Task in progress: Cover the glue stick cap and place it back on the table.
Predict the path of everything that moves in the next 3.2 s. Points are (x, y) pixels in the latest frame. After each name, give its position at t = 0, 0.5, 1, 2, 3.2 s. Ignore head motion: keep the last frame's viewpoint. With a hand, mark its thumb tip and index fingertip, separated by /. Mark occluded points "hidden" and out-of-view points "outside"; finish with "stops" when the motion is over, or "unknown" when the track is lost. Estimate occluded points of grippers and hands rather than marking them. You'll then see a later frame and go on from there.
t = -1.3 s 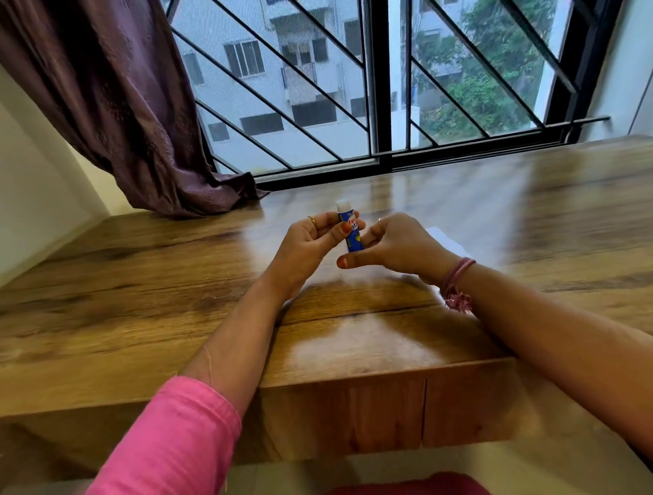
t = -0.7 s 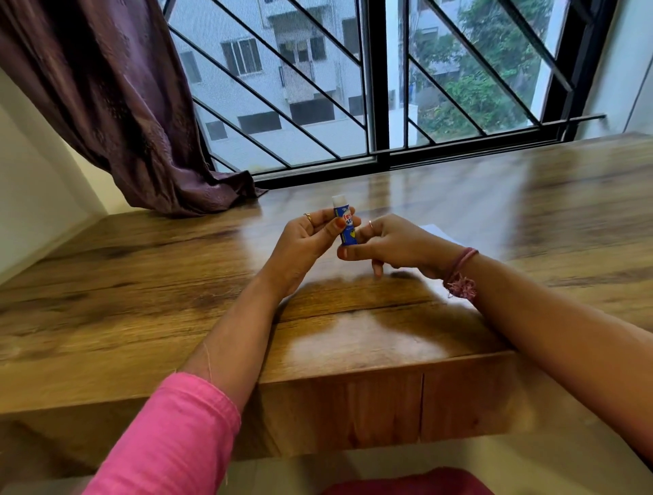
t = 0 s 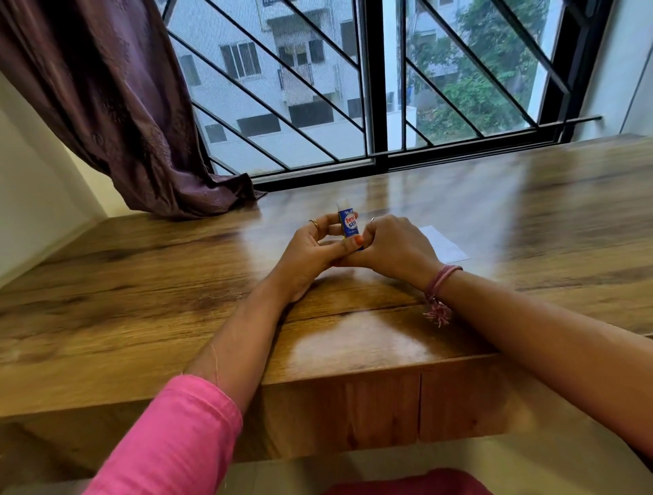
blue glue stick: (349, 223) (323, 229) (338, 231) (341, 221) (344, 236)
yellow glue stick cap: hidden (348, 235) (356, 200) (338, 190) (336, 212)
left hand: (358, 240)/(355, 218) (332, 236)/(319, 224) (343, 242)/(334, 228) (343, 229)/(339, 216) (351, 244)/(338, 229)
right hand: (331, 259)/(368, 255) (358, 217)/(354, 211) (354, 188)/(353, 190) (334, 254)/(335, 178) (449, 231)/(421, 228)

